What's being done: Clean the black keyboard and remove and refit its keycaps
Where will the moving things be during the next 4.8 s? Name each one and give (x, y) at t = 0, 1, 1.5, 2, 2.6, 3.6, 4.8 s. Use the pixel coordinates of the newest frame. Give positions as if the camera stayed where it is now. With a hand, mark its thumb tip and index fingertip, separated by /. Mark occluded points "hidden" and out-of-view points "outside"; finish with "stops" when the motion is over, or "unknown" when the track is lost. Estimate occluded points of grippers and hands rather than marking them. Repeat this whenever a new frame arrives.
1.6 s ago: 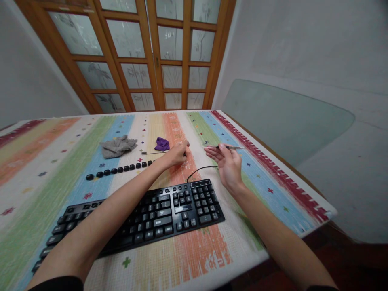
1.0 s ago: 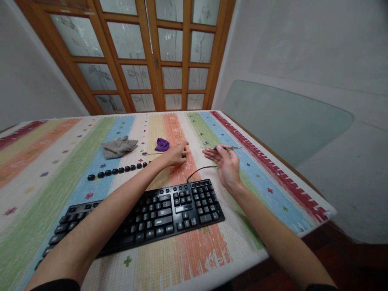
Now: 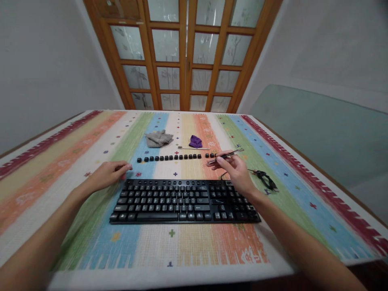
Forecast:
metal wire keycap puller: (226, 154) (127, 168) (126, 173) (128, 170) (126, 171) (131, 151) (134, 150)
black keycap: hidden hidden hidden hidden (124, 190) (120, 167) (119, 160)
left hand: (137, 168)/(129, 175) (127, 179)/(126, 185) (124, 186)/(126, 186) (119, 193)/(126, 185) (117, 195)/(122, 187) (118, 171)/(121, 165) (121, 164)/(115, 158)
right hand: (217, 158)/(216, 158) (121, 179)/(122, 177) (121, 183)/(122, 180) (122, 181)/(123, 178) (121, 183)/(122, 179) (119, 157)/(127, 156) (122, 151)/(131, 152)

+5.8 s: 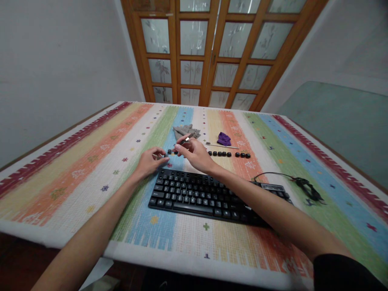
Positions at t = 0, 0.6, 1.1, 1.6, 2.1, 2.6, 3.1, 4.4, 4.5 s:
metal wire keycap puller: (182, 141) (172, 158) (168, 162) (165, 162) (167, 157) (178, 144) (182, 136) (205, 132) (208, 132)
black keycap: hidden hidden hidden hidden (165, 174) (167, 159) (165, 146) (171, 151) (175, 152)
left hand: (171, 159)/(165, 156) (169, 159)/(167, 157) (170, 158)/(168, 156) (168, 158)/(167, 155) (163, 174)/(163, 172) (169, 166)/(168, 161) (170, 152)/(168, 143) (175, 154)/(174, 151) (177, 156)/(176, 153)
right hand: (174, 145)/(178, 145) (167, 168)/(167, 166) (165, 172)/(165, 169) (162, 175)/(163, 172) (162, 168)/(164, 170) (169, 149)/(171, 152) (173, 135)/(176, 138) (195, 131)/(196, 134) (197, 133)/(198, 136)

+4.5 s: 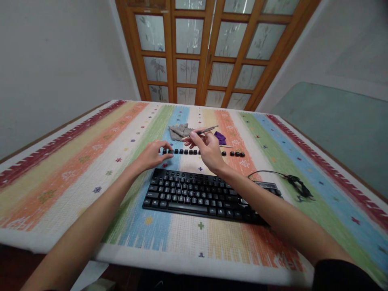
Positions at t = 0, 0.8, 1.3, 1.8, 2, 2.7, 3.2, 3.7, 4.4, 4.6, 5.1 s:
metal wire keycap puller: (202, 132) (200, 137) (177, 154) (170, 161) (169, 164) (170, 155) (179, 149) (182, 145) (186, 142) (189, 142) (193, 141)
black keycap: hidden hidden hidden hidden hidden (165, 172) (166, 164) (167, 157) (169, 156) (172, 156) (175, 154)
left hand: (172, 156)/(171, 153) (172, 157)/(172, 156) (170, 154)/(169, 155) (163, 169)/(163, 171) (162, 170)/(162, 173) (161, 172)/(163, 173) (169, 169)/(164, 164) (171, 161)/(166, 155) (177, 161)/(164, 157) (179, 161)/(168, 157) (183, 158)/(175, 153)
right hand: (191, 132)/(192, 135) (188, 141)/(190, 143) (171, 164)/(171, 162) (166, 171)/(166, 168) (165, 175)/(165, 172) (164, 163)/(166, 166) (171, 151)/(173, 154) (173, 143)/(177, 146) (175, 149)/(177, 146) (178, 148)/(180, 147) (183, 142)/(186, 144)

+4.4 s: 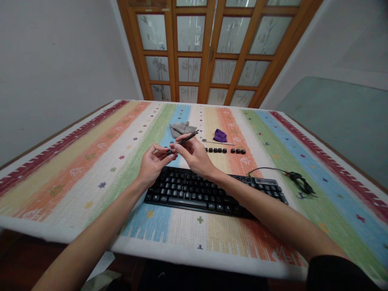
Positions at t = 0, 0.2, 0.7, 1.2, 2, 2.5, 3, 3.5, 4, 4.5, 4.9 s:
metal wire keycap puller: (185, 139) (188, 138) (192, 137) (192, 137) (194, 137) (209, 131) (206, 136) (196, 144) (192, 148) (184, 157) (181, 161)
black keycap: (169, 152) (172, 152) (175, 150) (177, 148) (184, 164) (172, 147) (174, 150) stops
left hand: (176, 157)/(164, 154) (178, 157)/(168, 154) (182, 154)/(175, 149) (182, 150)/(175, 149) (188, 168)/(187, 159) (174, 150)/(176, 147) (177, 154)/(178, 152) (176, 155)/(176, 153) (175, 154)/(176, 152) (172, 150)/(172, 150) (162, 159)/(164, 157)
right hand: (174, 146)/(177, 143) (177, 145)/(180, 144) (182, 138)/(185, 141) (181, 138)/(183, 141) (183, 139)/(184, 142) (199, 132)/(200, 134) (196, 141)/(196, 143) (186, 151)/(187, 153) (182, 156)/(182, 157) (178, 166)/(178, 167) (174, 170)/(174, 170)

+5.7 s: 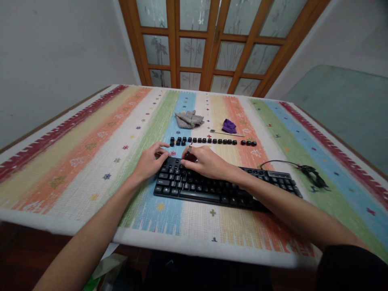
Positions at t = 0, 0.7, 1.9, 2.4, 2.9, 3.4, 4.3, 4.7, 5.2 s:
metal wire keycap puller: (187, 152) (194, 139) (192, 142) (195, 141) (197, 143) (198, 144) (199, 147) (204, 146) (219, 145)
black keycap: (182, 167) (182, 162) (174, 149) (173, 149) (173, 146) (177, 150) (183, 153) (176, 146) (184, 141)
left hand: (169, 154)/(170, 148) (173, 156)/(174, 152) (179, 154)/(175, 148) (179, 152)/(176, 148) (179, 151)/(173, 146) (183, 156)/(179, 150) (184, 158)/(186, 150) (180, 148)/(178, 145) (187, 145)/(187, 142)
right hand: (182, 162)/(183, 162) (184, 147)/(187, 149) (181, 140)/(184, 144) (180, 144)/(181, 147) (184, 142)/(185, 146) (184, 145)/(186, 149) (184, 152)/(185, 155) (191, 151)/(192, 154) (207, 150)/(206, 153)

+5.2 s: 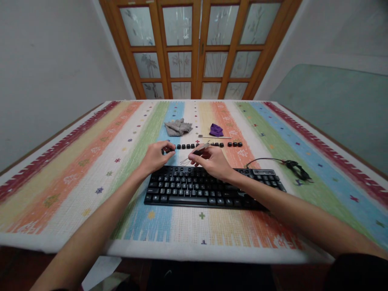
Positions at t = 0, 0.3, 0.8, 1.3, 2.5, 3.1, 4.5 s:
metal wire keycap puller: (199, 150) (206, 149) (209, 150) (207, 151) (205, 151) (196, 156) (180, 161)
left hand: (174, 153)/(175, 150) (179, 153)/(182, 150) (178, 151)/(180, 149) (178, 152)/(180, 149) (176, 152)/(176, 149) (165, 153)/(165, 153) (155, 165)/(155, 169)
right hand: (187, 156)/(190, 159) (194, 155)/(197, 157) (196, 157)/(199, 160) (196, 157)/(198, 161) (193, 158)/(197, 162) (188, 166)/(187, 167) (174, 173)/(176, 172)

